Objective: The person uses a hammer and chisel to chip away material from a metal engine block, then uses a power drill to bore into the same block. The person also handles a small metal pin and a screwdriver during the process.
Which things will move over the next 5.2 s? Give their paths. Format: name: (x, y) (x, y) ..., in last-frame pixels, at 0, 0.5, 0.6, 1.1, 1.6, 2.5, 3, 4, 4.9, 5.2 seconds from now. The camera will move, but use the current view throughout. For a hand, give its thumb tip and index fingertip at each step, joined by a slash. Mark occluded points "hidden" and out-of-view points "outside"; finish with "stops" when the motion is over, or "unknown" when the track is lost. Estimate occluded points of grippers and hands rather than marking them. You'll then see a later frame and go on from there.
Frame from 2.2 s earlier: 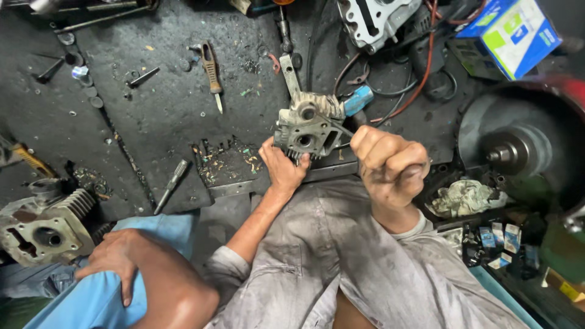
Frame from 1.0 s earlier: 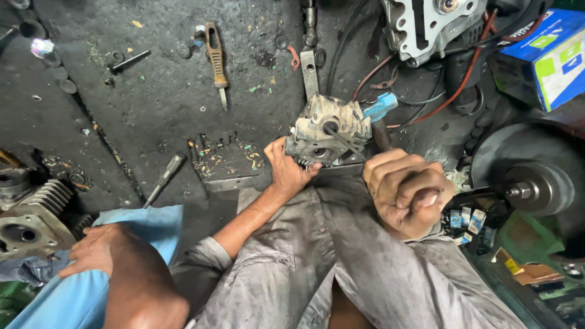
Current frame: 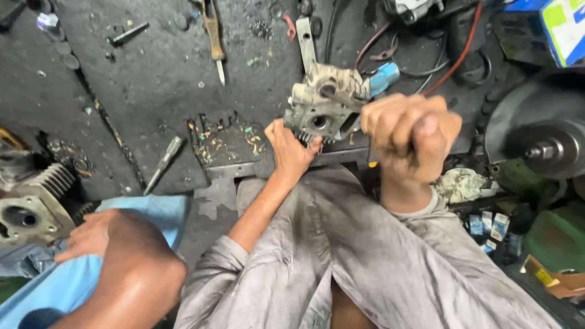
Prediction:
dirty finned metal cylinder head: (324, 105) (328, 106) (328, 110) (333, 115) (328, 102) (337, 115) (337, 105) (327, 69) (311, 91) (307, 97)
green-handled screwdriver: (367, 110) (366, 102) (366, 110) (367, 128) (358, 111) (368, 127) (358, 143) (394, 166) (421, 142) (436, 153)
left hand: (323, 138)/(292, 128) (325, 141)/(296, 131) (324, 144)/(294, 137) (325, 149)/(306, 133) (324, 138)/(295, 133) (328, 149)/(308, 131) (330, 140)/(302, 124) (318, 104)/(285, 78) (340, 123)/(331, 64) (339, 120)/(315, 50)
right hand: (431, 123)/(409, 156) (422, 111)/(402, 130) (430, 122)/(413, 146) (440, 156)/(418, 176) (414, 135)/(401, 154) (399, 168)/(410, 180) (352, 186)/(374, 193) (389, 165)/(380, 177) (428, 131)/(418, 139) (452, 140)/(439, 148)

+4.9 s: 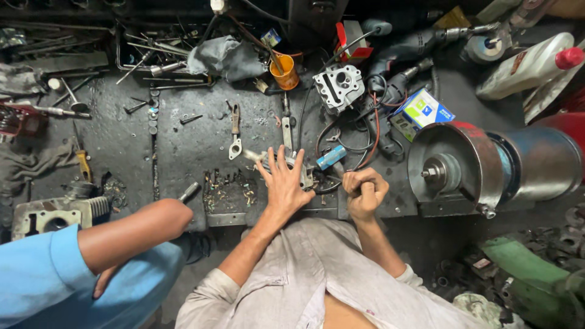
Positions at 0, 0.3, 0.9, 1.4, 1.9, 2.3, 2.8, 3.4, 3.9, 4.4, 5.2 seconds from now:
dirty finned metal cylinder head: (289, 168) (285, 170) (305, 174) (312, 187) (309, 184) (312, 181) (316, 179) (310, 184) (275, 169) (286, 177) (279, 173)
green-handled screwdriver: (358, 187) (368, 191) (361, 196) (361, 198) (330, 189) (331, 200) (338, 212) (363, 195) (366, 178) (339, 172) (267, 173)
left hand: (311, 194)/(300, 150) (310, 190)/(290, 140) (310, 203)/(289, 148) (306, 211)/(296, 159) (303, 205)/(294, 155) (307, 202)/(294, 153) (313, 202)/(296, 152) (316, 216)/(290, 159) (288, 169)/(250, 141) (275, 197)/(250, 188) (266, 180)/(268, 174)
right hand: (362, 180)/(356, 185) (374, 181)/(368, 187) (399, 212)/(391, 212) (425, 219)/(404, 225) (383, 212)/(382, 222) (367, 231)/(371, 239) (372, 257)/(371, 257) (425, 210)/(406, 218) (408, 169)/(396, 186) (360, 159)/(360, 177) (285, 129)/(291, 124)

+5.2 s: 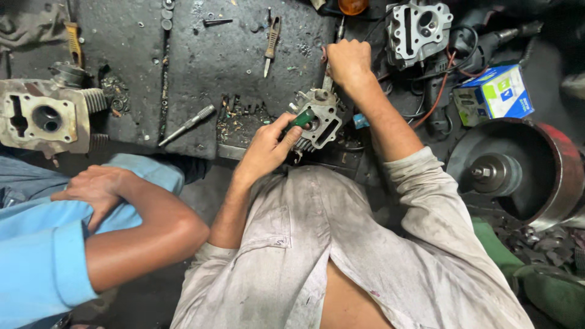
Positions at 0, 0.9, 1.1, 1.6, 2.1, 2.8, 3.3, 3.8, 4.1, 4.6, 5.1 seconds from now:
green-handled screwdriver: (303, 119) (279, 117) (251, 114) (278, 82) (284, 86) (327, 100) (341, 100) (343, 103) (341, 98) (338, 89) (341, 90)
flat steel bar with a hole: (328, 78) (337, 66) (350, 63) (414, 77) (380, 111) (395, 101) (431, 73) (380, 96) (360, 106) (366, 93) (367, 92)
left hand: (301, 127)/(303, 119) (278, 125)/(285, 121) (252, 125)/(264, 119) (270, 85)/(284, 76) (281, 91)/(286, 79) (338, 103)/(339, 90) (348, 105)/(345, 99) (347, 107)/(346, 99) (347, 102)/(347, 93) (343, 92)/(342, 88) (344, 94)/(343, 91)
right hand: (326, 61)/(334, 57) (323, 76)/(337, 57) (342, 69)/(349, 59) (424, 75)/(408, 76) (374, 104)/(374, 101) (386, 109)/(391, 81) (403, 113)/(417, 86) (428, 143)/(448, 130) (362, 119)/(374, 110) (365, 105)/(378, 106) (361, 113)/(367, 108)

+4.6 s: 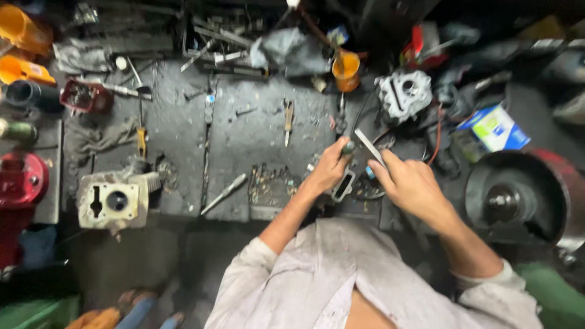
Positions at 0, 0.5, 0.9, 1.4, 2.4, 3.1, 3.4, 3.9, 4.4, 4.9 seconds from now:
dirty finned metal cylinder head: (333, 177) (333, 177) (333, 177) (333, 177) (333, 177) (333, 177) (333, 177) (338, 191) (330, 199) (317, 189)
green-handled screwdriver: (347, 149) (350, 149) (353, 155) (345, 174) (311, 198) (290, 203) (330, 198) (375, 218) (371, 204) (409, 199)
flat steel bar with a hole: (370, 149) (371, 148) (422, 164) (373, 128) (367, 122) stops
left hand: (352, 151)/(351, 147) (354, 152)/(352, 150) (353, 157)/(355, 153) (347, 173)/(354, 169) (337, 197)/(319, 196) (316, 195)/(319, 176) (331, 206)/(337, 181) (312, 206)/(306, 179) (321, 212)/(317, 182) (304, 200)/(300, 183)
right hand: (371, 159)/(383, 157) (370, 165)/(375, 161) (390, 183)/(392, 184) (366, 139)/(375, 124) outside (285, 216)/(286, 193) (311, 213)/(317, 204) (369, 217)/(365, 213) (360, 193)/(359, 210) (404, 186)/(403, 204)

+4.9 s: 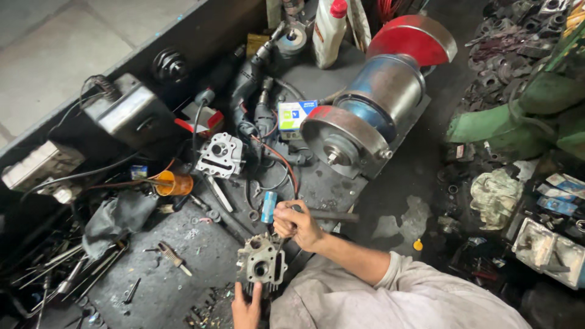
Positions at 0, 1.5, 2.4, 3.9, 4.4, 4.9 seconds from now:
dirty finned metal cylinder head: (261, 262) (228, 258) (218, 230) (219, 249) (223, 254) (223, 254)
green-handled screwdriver: (291, 214) (294, 210) (218, 199) outside outside outside
left hand: (259, 284)/(245, 273) (249, 282)/(230, 274) (244, 237)/(220, 253) (239, 245)/(215, 271) (240, 250)/(206, 276) (242, 254)/(209, 285)
right hand: (277, 211)/(292, 221) (284, 212)/(287, 219) (202, 191)/(212, 189) outside outside outside

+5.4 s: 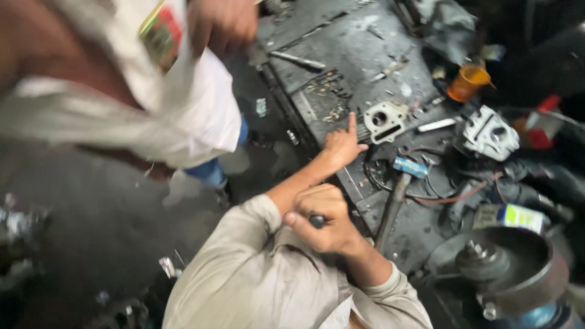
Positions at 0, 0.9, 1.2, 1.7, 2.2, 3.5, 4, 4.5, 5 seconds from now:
dirty finned metal cylinder head: (383, 122) (383, 122) (383, 122) (351, 134) (361, 144) (364, 140) (381, 144) stops
green-handled screwdriver: (317, 221) (367, 234) (393, 212) (392, 200) (387, 171) (380, 193) (403, 148) (418, 144) (397, 136)
left hand: (368, 149)/(350, 111) (362, 175)/(366, 171) (362, 130)/(363, 122) (332, 136)/(335, 117) (344, 130)/(342, 148) (351, 128)/(356, 127) (359, 128)/(359, 126) (361, 128)/(361, 125) (362, 132)/(358, 128)
right hand: (286, 215)/(312, 223) (359, 226)/(362, 242) (383, 203)/(378, 212) (391, 193)/(379, 201) (386, 165)/(373, 168) (383, 183)/(368, 186) (411, 159)/(399, 172) (446, 160)/(429, 168) (408, 142)/(393, 154)

